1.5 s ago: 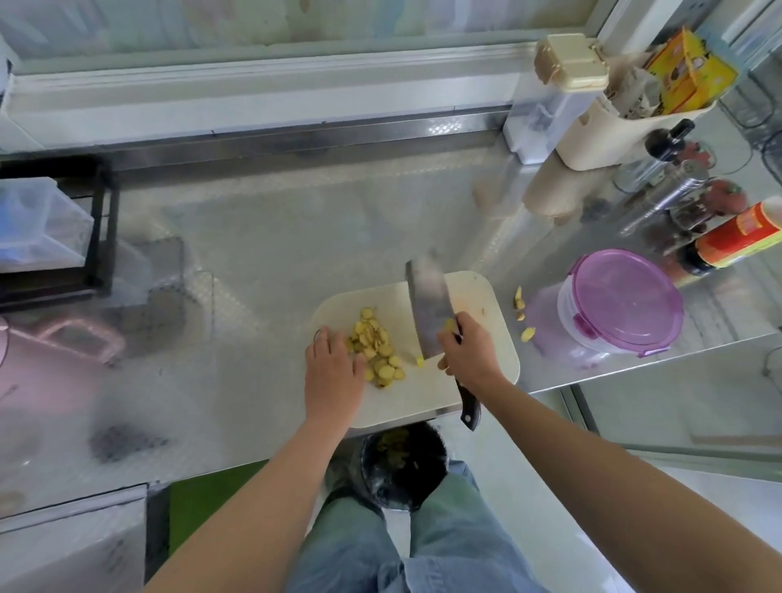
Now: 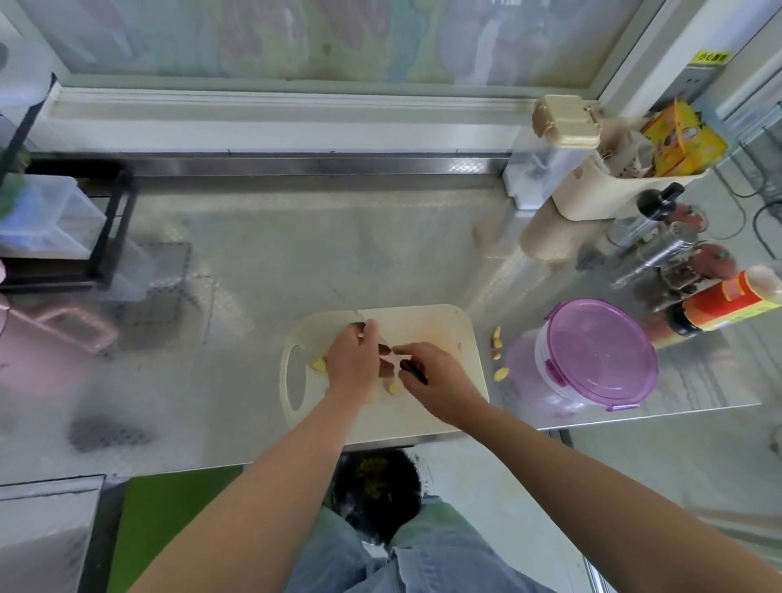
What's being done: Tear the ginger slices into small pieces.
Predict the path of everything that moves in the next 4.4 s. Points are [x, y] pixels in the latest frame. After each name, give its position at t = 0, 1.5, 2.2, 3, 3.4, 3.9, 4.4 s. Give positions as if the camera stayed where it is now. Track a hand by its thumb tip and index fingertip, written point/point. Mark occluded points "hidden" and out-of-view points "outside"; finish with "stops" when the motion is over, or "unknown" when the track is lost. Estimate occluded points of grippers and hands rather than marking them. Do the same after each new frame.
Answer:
cleaver with black handle: [381, 346] [440, 336] stops
yellow ginger slice: hidden hidden [395, 349] [384, 334] hidden hidden hidden
left hand: [369, 320]/[378, 343] [332, 354]/[330, 347] [385, 348]/[388, 348] [339, 326]/[342, 326] [338, 326]/[344, 323] [339, 329]/[342, 327] [361, 336]/[356, 330]
right hand: [401, 367]/[396, 357] [385, 366]/[386, 360] [403, 350]/[398, 348] [384, 335]/[387, 334] [377, 328]/[370, 323] [368, 347]/[365, 342] [386, 329]/[386, 322]

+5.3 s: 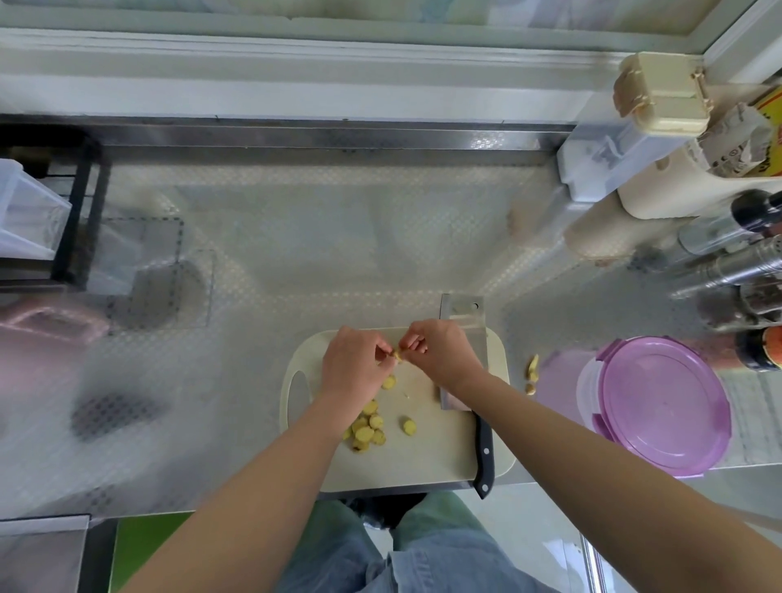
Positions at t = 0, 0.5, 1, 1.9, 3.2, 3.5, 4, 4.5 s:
yellow ginger slice: hidden hidden hidden [336, 387] [326, 353] stops
left hand: [393, 351]/[391, 345] [392, 351]/[396, 349] [343, 350]/[350, 349] [321, 380]/[327, 378] [323, 351]/[318, 342] [335, 379]/[329, 383] [341, 395]/[337, 389] [341, 399]/[336, 389]
right hand: [405, 349]/[401, 346] [400, 360]/[394, 346] [386, 383]/[384, 363] [351, 384]/[348, 376] [353, 353]/[349, 349] [364, 363]/[360, 359] [366, 392]/[360, 391] [378, 399]/[373, 393]

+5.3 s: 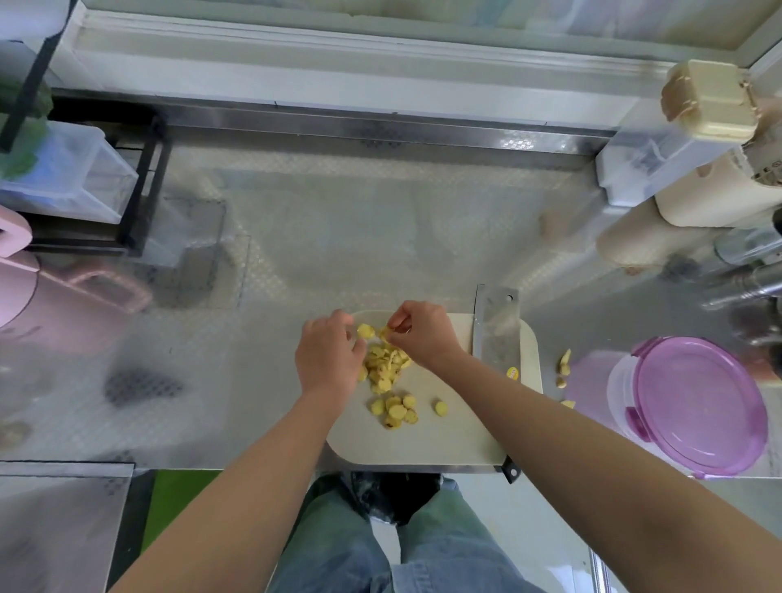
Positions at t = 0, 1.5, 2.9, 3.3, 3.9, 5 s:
left hand: [359, 333]/[350, 320] [364, 376]/[359, 368] [364, 370]/[368, 362] [366, 356]/[365, 353] [371, 361]/[370, 355] [400, 336]/[404, 330]
right hand: [391, 335]/[390, 329] [386, 370]/[380, 353] [394, 366]/[397, 357] [379, 349]/[378, 337] [388, 345]/[387, 338] [443, 345]/[451, 335]

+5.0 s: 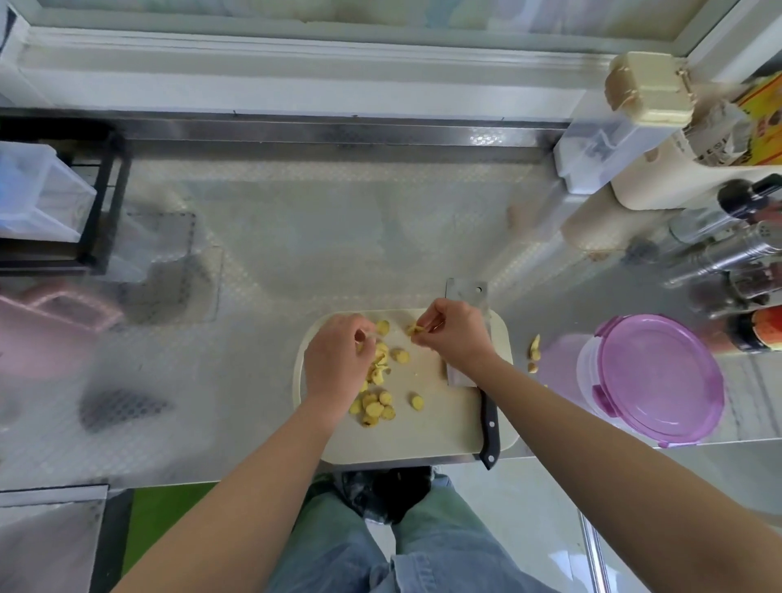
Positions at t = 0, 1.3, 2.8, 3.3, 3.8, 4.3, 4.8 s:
yellow ginger slice: hidden [350, 394] [331, 343] stops
left hand: [371, 335]/[375, 328] [347, 389]/[345, 384] [324, 337]/[319, 334] [347, 373]/[354, 360] [344, 374]/[343, 368] [345, 373]/[345, 369] [331, 354]/[339, 347]
right hand: [415, 340]/[422, 330] [371, 408]/[372, 393] [367, 339]/[370, 334] [381, 348]/[378, 341] [357, 381]/[359, 373] [360, 377]/[365, 375] [361, 347]/[360, 341]

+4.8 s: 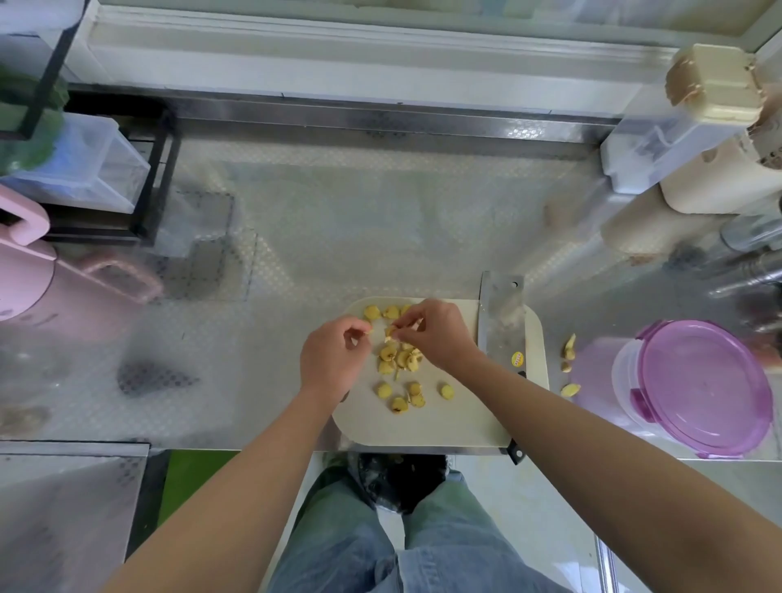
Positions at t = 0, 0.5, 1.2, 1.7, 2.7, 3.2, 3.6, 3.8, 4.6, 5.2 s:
left hand: [366, 337]/[373, 330] [360, 330]/[367, 325] [381, 333]/[376, 330] [384, 350]/[388, 340] [384, 347]/[383, 345] [399, 349]/[401, 345] [424, 346]/[420, 349] [407, 355]/[405, 357] [380, 334]/[381, 333] [398, 336]/[395, 332]
right hand: [395, 332]/[394, 327] [388, 330]/[388, 330] [402, 348]/[397, 341] [411, 359]/[414, 356] [421, 336]/[418, 334] [415, 354]/[411, 342] [426, 336]/[434, 334] [431, 337]/[439, 334] [414, 338]/[407, 337] [406, 328]/[399, 325]

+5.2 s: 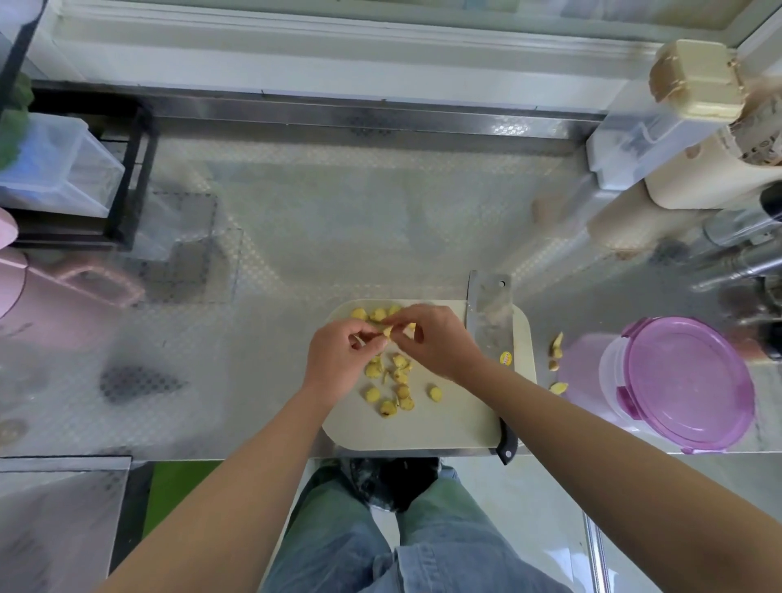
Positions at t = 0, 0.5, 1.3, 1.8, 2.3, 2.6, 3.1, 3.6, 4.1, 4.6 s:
left hand: [385, 338]/[383, 335] [373, 349]/[373, 347] [374, 364]/[370, 359] [392, 356]/[392, 351] [382, 333]/[385, 331] [383, 331]/[384, 326] [394, 354]/[390, 355] [398, 376]/[395, 371] [398, 366]/[401, 362] [362, 394]/[366, 386]
right hand: [393, 331]/[386, 328] [401, 357]/[402, 357] [403, 351]/[402, 350] [400, 355]/[401, 351] [416, 338]/[408, 333] [408, 328]/[402, 325] [429, 325]/[430, 321] [426, 345]/[426, 341] [408, 368]/[403, 358] [397, 388]/[394, 380]

